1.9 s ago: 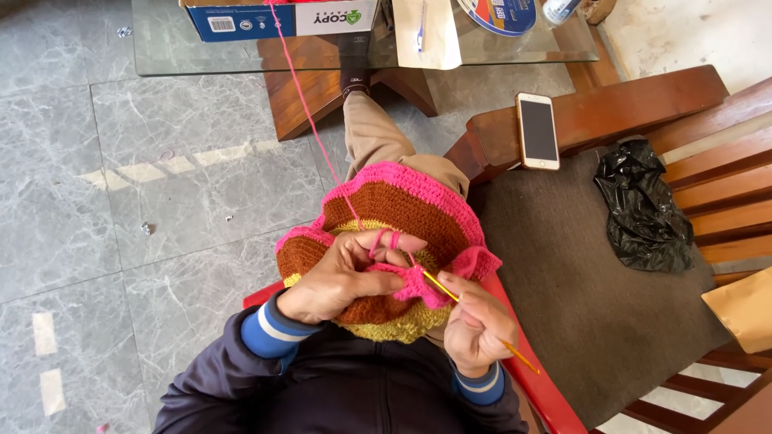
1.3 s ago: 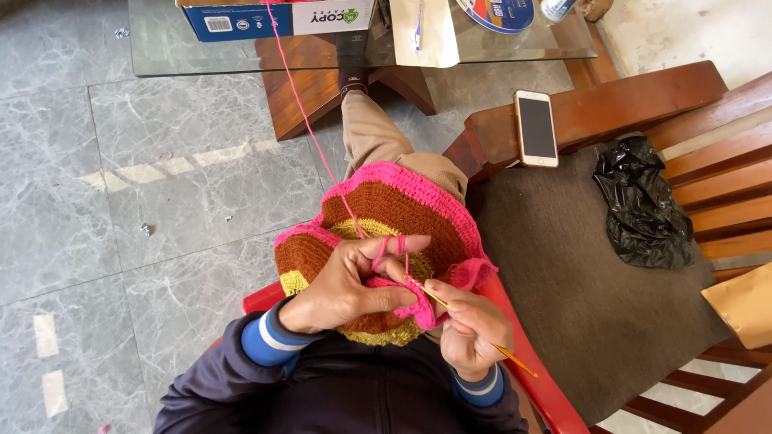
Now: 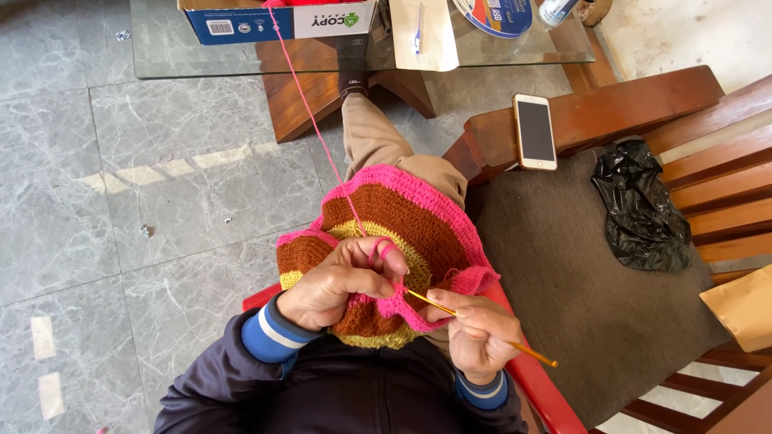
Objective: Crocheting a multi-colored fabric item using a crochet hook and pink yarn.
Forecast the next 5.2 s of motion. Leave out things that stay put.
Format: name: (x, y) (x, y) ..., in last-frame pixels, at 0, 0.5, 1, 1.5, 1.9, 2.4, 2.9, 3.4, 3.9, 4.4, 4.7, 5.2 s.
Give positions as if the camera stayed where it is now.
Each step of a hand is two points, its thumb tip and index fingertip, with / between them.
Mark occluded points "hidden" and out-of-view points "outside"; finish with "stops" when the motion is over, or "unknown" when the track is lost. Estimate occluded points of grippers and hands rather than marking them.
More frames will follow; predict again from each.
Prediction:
gold crochet hook: (478, 327) (471, 278) (435, 297) (459, 268) (474, 288) (470, 319) (461, 292) (465, 297) (434, 298) (494, 300) (465, 284) (482, 299)
pink yarn strand: (320, 136) (311, 134) (310, 136) (300, 139) (308, 137) (312, 136) (322, 134) (328, 136) (303, 139) (304, 137) (318, 137) (290, 138)
left hand: (392, 293)/(401, 273) (415, 291)/(402, 196) (421, 294)/(395, 202) (410, 286)/(413, 216) (405, 277)/(409, 222) (402, 277)/(410, 237) (410, 284)/(415, 268) (384, 337)/(421, 255) (417, 298)/(408, 214) (408, 287)/(417, 256) (420, 295)/(427, 261) (383, 269)/(344, 287)
right hand: (478, 327)/(470, 316) (475, 275)/(460, 270) (427, 282)/(422, 269) (471, 263)/(455, 261) (449, 273)/(465, 280) (469, 314)/(466, 308) (461, 288)/(452, 284) (460, 299)/(445, 295) (426, 301)/(431, 291) (500, 297)/(485, 290) (466, 279)/(453, 277) (490, 294)/(472, 296)

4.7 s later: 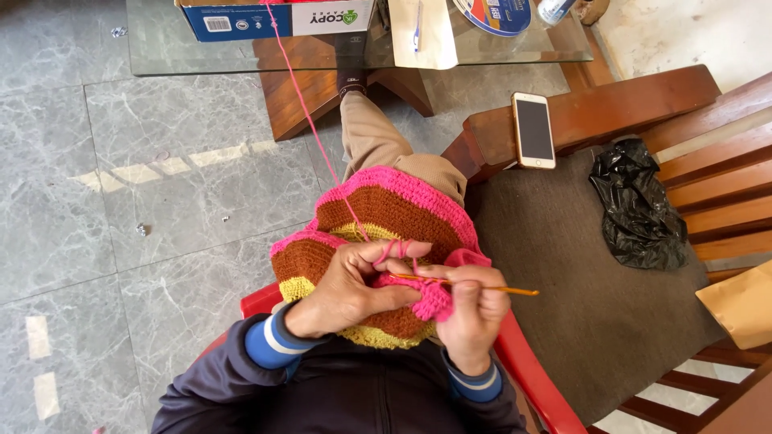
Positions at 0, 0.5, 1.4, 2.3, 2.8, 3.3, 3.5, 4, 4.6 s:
gold crochet hook: (464, 285) (482, 299) (429, 291) (485, 319) (459, 279) (288, 53) (257, 62) (470, 253) (474, 280)
yellow, brown and pink crocheted piece: (380, 251) (388, 255) (372, 249) (380, 250) (380, 251) (343, 178) (359, 123) (390, 226) (397, 215)
pink yarn strand: (317, 136) (289, 137) (303, 134) (310, 136) (302, 136) (247, 65) (153, 45) (311, 135) (306, 134)
left hand: (420, 295)/(427, 261) (383, 270)/(343, 288) (416, 288)/(388, 208) (410, 304)/(423, 235) (419, 288)/(424, 263) (246, 109)/(255, 137) (173, 106)/(213, 122) (435, 262)/(436, 269) (423, 268)/(424, 210)
right hand: (466, 280)/(452, 277) (489, 294)/(471, 296) (419, 290)/(426, 282) (484, 323)/(481, 307) (452, 273)/(442, 269) (422, 101)/(402, 91) (585, 2)/outside (453, 276)/(445, 240) (446, 264)/(438, 253)

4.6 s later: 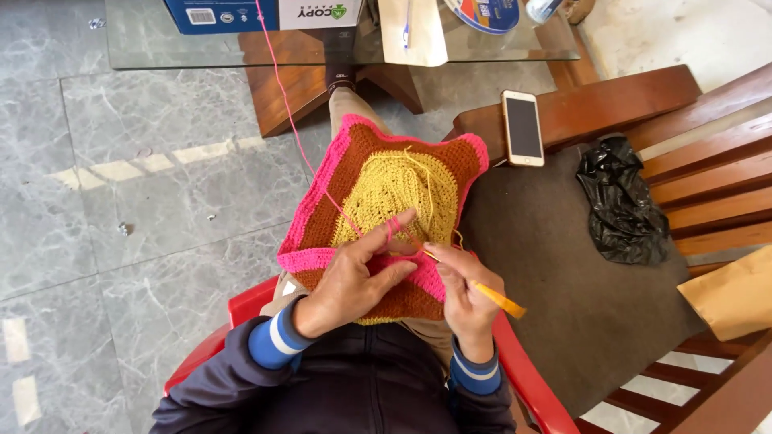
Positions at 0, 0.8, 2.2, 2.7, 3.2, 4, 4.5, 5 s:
gold crochet hook: (466, 277) (470, 274) (455, 294) (431, 299) (471, 308) (435, 298) (457, 315) (469, 328)
left hand: (415, 267)/(416, 209) (399, 288)/(416, 249) (414, 284)/(417, 236) (413, 281)/(397, 215) (400, 276)/(404, 233) (419, 291)/(409, 224) (401, 276)/(403, 226) (399, 283)/(408, 242)
right hand: (438, 263)/(430, 251) (463, 272)/(444, 270) (430, 281)/(429, 275) (417, 286)/(418, 280) (464, 303)/(460, 295) (419, 286)/(423, 279) (447, 309)/(449, 296) (459, 324)/(462, 313)

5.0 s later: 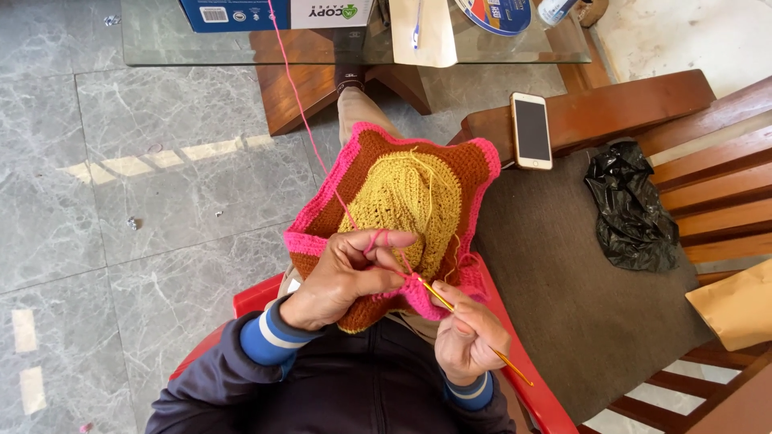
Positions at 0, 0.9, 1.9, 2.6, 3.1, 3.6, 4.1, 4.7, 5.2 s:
gold crochet hook: (473, 329) (453, 318) (468, 294) (469, 300) (476, 296) (476, 292) (479, 298) (481, 292) (472, 290)
left hand: (404, 281)/(414, 241) (409, 272)/(408, 225) (417, 265)/(412, 278) (402, 259)/(390, 280) (416, 285)/(418, 234) (412, 276)/(418, 241) (413, 286)/(415, 218) (411, 280)/(415, 225) (424, 287)/(418, 225)
right hand: (463, 325)/(466, 314) (450, 312)/(451, 305) (466, 291)/(461, 281) (463, 294)/(462, 286) (473, 295)/(467, 286) (478, 291)/(472, 283) (472, 292)/(468, 287) (483, 288)/(472, 281) (467, 286)/(460, 279)

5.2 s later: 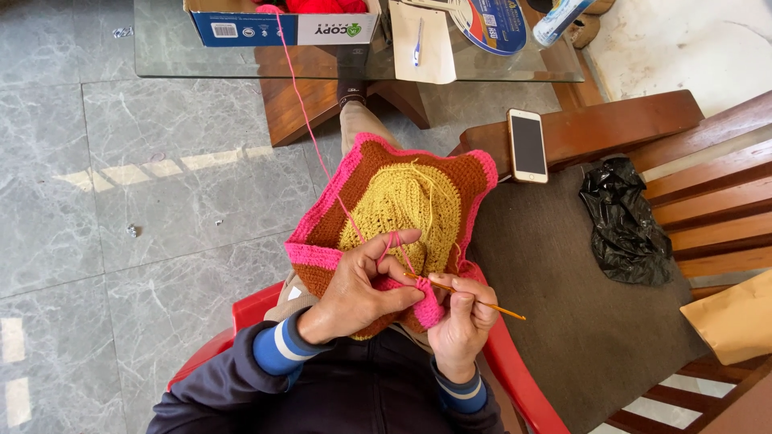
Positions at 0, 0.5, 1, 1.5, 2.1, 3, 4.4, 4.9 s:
gold crochet hook: (470, 298) (466, 305) (452, 301) (476, 321) (486, 317) (477, 304) (484, 289) (448, 302)
pink yarn strand: (312, 137) (311, 137) (313, 139) (309, 140) (318, 140) (316, 140) (332, 143) (323, 143)
left hand: (424, 294)/(419, 234) (424, 295)/(417, 229) (418, 293)/(424, 240) (413, 291)/(421, 258) (419, 304)/(412, 282) (414, 297)/(395, 279) (434, 321)/(420, 222) (428, 300)/(410, 226)
right hand: (465, 294)/(459, 287) (463, 295)/(459, 290) (446, 297)/(444, 290) (472, 319)/(473, 306) (484, 316)/(480, 307) (475, 301)/(467, 302) (484, 287)/(472, 283) (438, 294)/(440, 278)

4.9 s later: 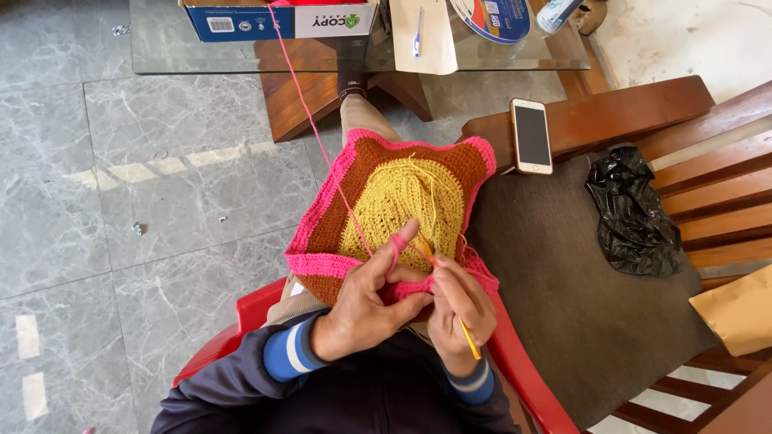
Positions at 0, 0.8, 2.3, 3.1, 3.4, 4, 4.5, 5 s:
gold crochet hook: (449, 298) (482, 282) (475, 327) (482, 310) (483, 308) (445, 318) (482, 320) (487, 317)
pink yarn strand: (320, 139) (311, 138) (306, 136) (302, 130) (324, 135) (322, 136) (320, 136) (328, 136)
left hand: (429, 296)/(410, 221) (414, 292)/(425, 244) (405, 281)/(405, 269) (403, 255)/(403, 216) (364, 286)/(409, 256) (427, 304)/(396, 209) (412, 288)/(410, 216) (424, 303)/(418, 224)
right hand: (439, 290)/(441, 274) (494, 278)/(474, 279) (471, 323)/(468, 313) (484, 303)/(467, 307) (488, 305)/(474, 303) (435, 304)/(439, 300) (478, 318)/(472, 307) (486, 313)/(477, 304)

